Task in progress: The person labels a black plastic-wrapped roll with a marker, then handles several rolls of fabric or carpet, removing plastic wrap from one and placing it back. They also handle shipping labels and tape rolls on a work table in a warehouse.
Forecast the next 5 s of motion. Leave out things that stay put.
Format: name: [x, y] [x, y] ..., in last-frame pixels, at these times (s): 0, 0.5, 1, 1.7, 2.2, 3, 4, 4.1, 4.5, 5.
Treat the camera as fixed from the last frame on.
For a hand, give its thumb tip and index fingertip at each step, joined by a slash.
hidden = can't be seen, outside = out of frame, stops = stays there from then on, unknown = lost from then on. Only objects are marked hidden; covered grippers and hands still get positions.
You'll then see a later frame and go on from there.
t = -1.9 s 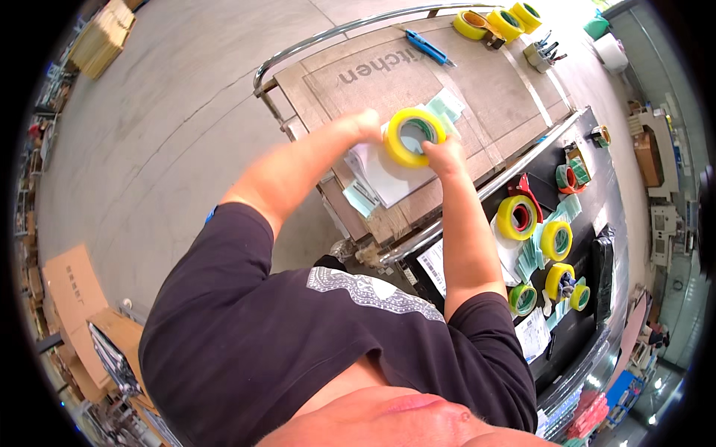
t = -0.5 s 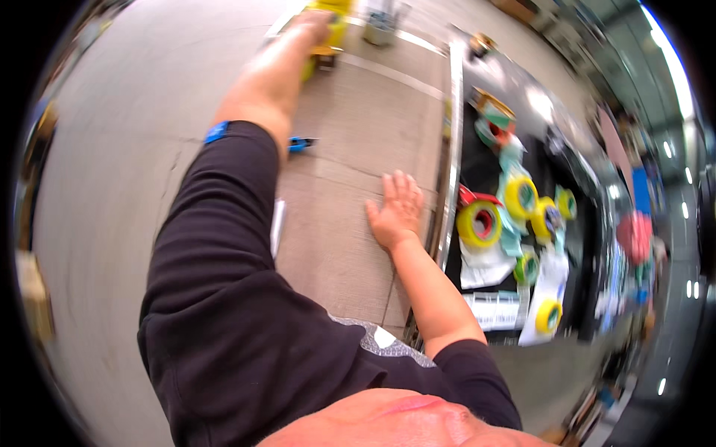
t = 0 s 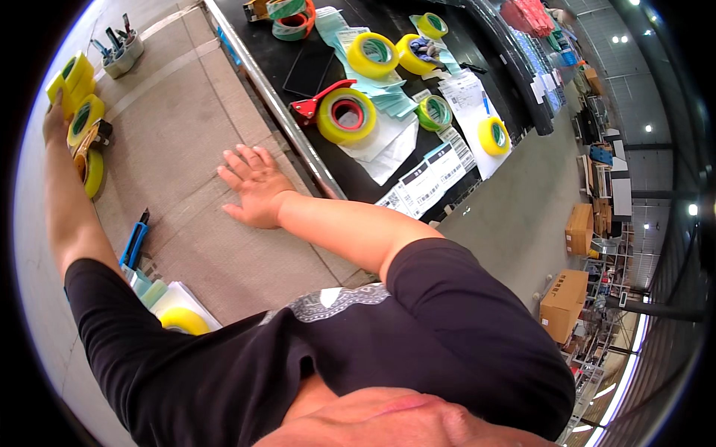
yellow tape roll: [63, 92] [208, 176] [364, 155] [364, 155] [364, 155] [364, 155] [213, 181] [214, 177] [222, 247] [246, 251]
yellow tape roll: [494, 136] [494, 136] [494, 136] [491, 134] [493, 133] [489, 129] [510, 145] [510, 145] [510, 145] [507, 135]
blue pen: [486, 103] [486, 103] [466, 94] [474, 115] [485, 117] [487, 114] [208, 190] [209, 187] [225, 264] [501, 109]
printed paper sheet: [474, 121] [474, 121] [474, 121] [472, 119] [469, 121] [365, 275] [275, 277] [274, 275] [258, 275] [283, 291]
left hand: [58, 90]/[63, 94] [187, 202]/[172, 186] [456, 135]/[439, 125] [453, 121]/[441, 98] [463, 123]/[457, 104] [353, 319]/[321, 309] [246, 302]/[208, 299] [245, 300]/[206, 296] [222, 294]/[187, 293] [410, 206]/[412, 176]
right hand: [228, 208]/[222, 168] [421, 139]/[419, 118] [470, 101]/[469, 102] [479, 126]/[479, 123] [486, 125]/[486, 119] [487, 121]/[490, 110] [230, 197]/[210, 186] [230, 193]/[213, 183] [250, 264]/[240, 253] [497, 120]/[501, 108]

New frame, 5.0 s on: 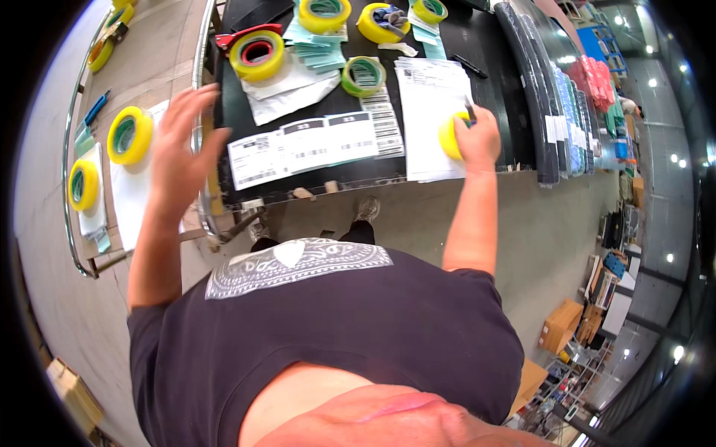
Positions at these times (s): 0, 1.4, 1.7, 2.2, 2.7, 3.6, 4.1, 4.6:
yellow tape roll: [456, 135] [519, 138] [506, 136] [499, 133] [508, 137] [523, 119] [491, 51] [460, 36]
blue pen: [470, 111] [529, 121] [520, 122] [513, 120] [523, 124] [536, 106] hidden hidden
printed paper sheet: [434, 117] [494, 128] [494, 133] [490, 131] [496, 130] [508, 109] [475, 55] [455, 42]
left hand: [213, 130]/[209, 91] [482, 132]/[486, 115] [431, 140]/[433, 119] [423, 150]/[420, 126] [420, 139]/[413, 115] [406, 124]/[394, 94] [411, 128]/[401, 102] [413, 134]/[403, 110]
right hand: [456, 119]/[467, 106] [512, 128]/[507, 122] [507, 130]/[507, 126] [502, 128]/[506, 127] [510, 130]/[512, 128] [523, 110]/[524, 105] [491, 49]/[489, 51] [463, 33]/[468, 37]

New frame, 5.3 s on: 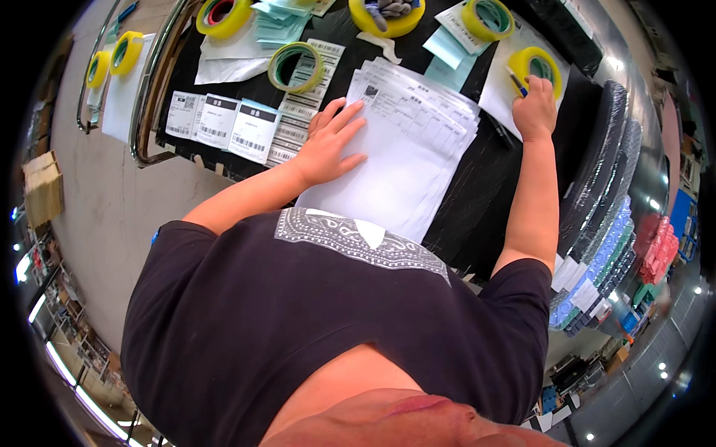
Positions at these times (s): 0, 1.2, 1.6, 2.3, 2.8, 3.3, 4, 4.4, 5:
black plastic-wrapped roll: [610, 212] [610, 212] [610, 212] [610, 212] [610, 212] [610, 212] [580, 246] [583, 252] [583, 258]
left hand: [358, 158]/[361, 124] [366, 160]/[385, 136] [365, 160]/[386, 137] [365, 159]/[386, 137] [366, 158]/[388, 135] [367, 151]/[386, 132] [343, 138]/[368, 115] stops
right hand: [525, 94]/[527, 78] [406, 180]/[437, 162] unknown

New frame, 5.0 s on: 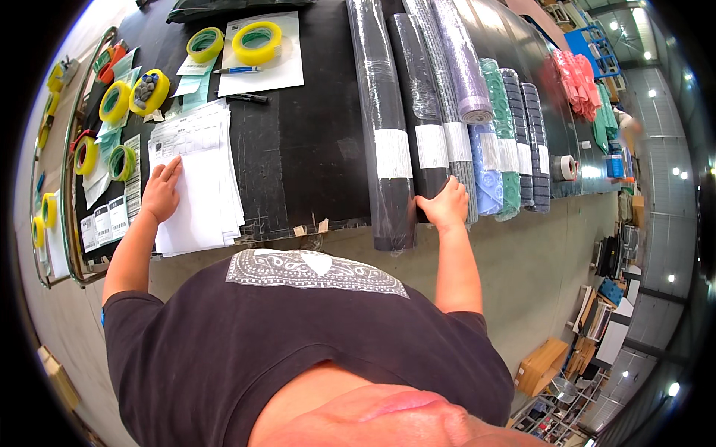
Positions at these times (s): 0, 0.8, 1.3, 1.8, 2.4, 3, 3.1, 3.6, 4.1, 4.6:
purple mat roll: [463, 58] [463, 58] [452, 47] [462, 75] [426, 162] [315, 128] [298, 131] [287, 148] [305, 143] outside
clear plastic wrap: [463, 58] [463, 58] [452, 47] [462, 75] [426, 162] [315, 128] [298, 131] [287, 148] [305, 143] outside
black plastic-wrapped roll: [423, 112] [426, 114] [416, 131] stops
left hand: [170, 192]/[177, 166] [172, 192]/[178, 166] [170, 194]/[176, 168] [171, 195]/[177, 167] [172, 181]/[177, 155] [329, 73]/[347, 70] [311, 66]/[341, 72] [294, 55]/[343, 76] [318, 58]/[352, 71] [339, 290]/[375, 71]
right hand: [419, 200]/[453, 180] [432, 201]/[449, 188] [461, 95]/[494, 83] [486, 123]/[475, 119] [410, 231]/[420, 188] [308, 229]/[360, 194] [308, 231]/[361, 195] [303, 239]/[345, 194] [311, 244]/[353, 201] [419, 382]/[642, 313]

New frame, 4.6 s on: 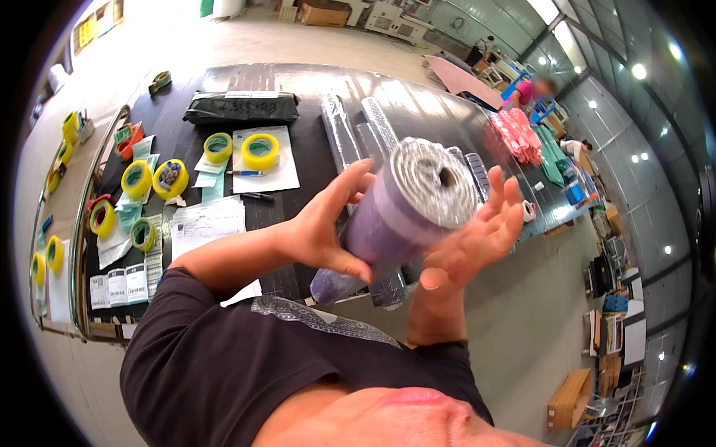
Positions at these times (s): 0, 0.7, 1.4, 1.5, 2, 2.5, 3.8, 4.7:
purple mat roll: [386, 223] [381, 254] [407, 268] [414, 269] [422, 241] [424, 220] [467, 233] [504, 205]
clear plastic wrap: [386, 223] [386, 257] [416, 290] [405, 288] [399, 258] [344, 254] [412, 260] [360, 222]
left hand: [361, 279]/[367, 157] [406, 227]/[450, 192] [384, 258]/[386, 203] [416, 267]/[419, 213] [383, 227]/[385, 222] [276, 292]/[272, 288] [375, 279]/[383, 266] [342, 197]/[345, 181]
right hand: [420, 286]/[527, 204] [444, 259]/[458, 192] [542, 195]/[532, 201] [483, 153]/[465, 147] [538, 252]/[512, 138] [538, 166]/[533, 159] [501, 227]/[487, 212] [510, 180]/[503, 186]

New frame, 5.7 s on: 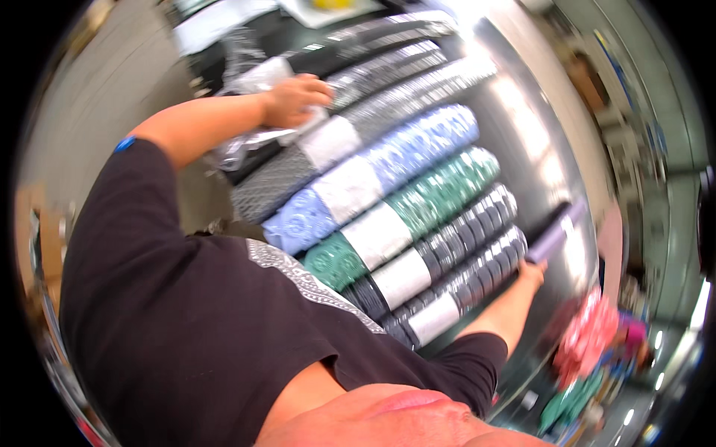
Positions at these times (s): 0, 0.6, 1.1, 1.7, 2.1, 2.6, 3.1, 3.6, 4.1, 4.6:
purple mat roll: [556, 235] [561, 207] stops
clear plastic wrap: [263, 101] [209, 102] [144, 148] hidden hidden hidden hidden hidden hidden hidden
black plastic-wrapped roll: [352, 87] [352, 87] [352, 87] [352, 87] [352, 87] [352, 87] [352, 87] [360, 121] [349, 128] [299, 99]
left hand: [308, 111]/[327, 105] [194, 71]/[200, 46] [145, 145]/[151, 147] [191, 63]/[192, 67] [159, 61]/[169, 66] [188, 23]/[202, 18] [205, 35]/[226, 28] [205, 32]/[226, 23] [207, 29]/[226, 22] [244, 57]/[264, 72]
right hand: [520, 259]/[544, 260] [209, 121]/[241, 93] [148, 129]/[164, 122] [174, 42]/[184, 34] unknown

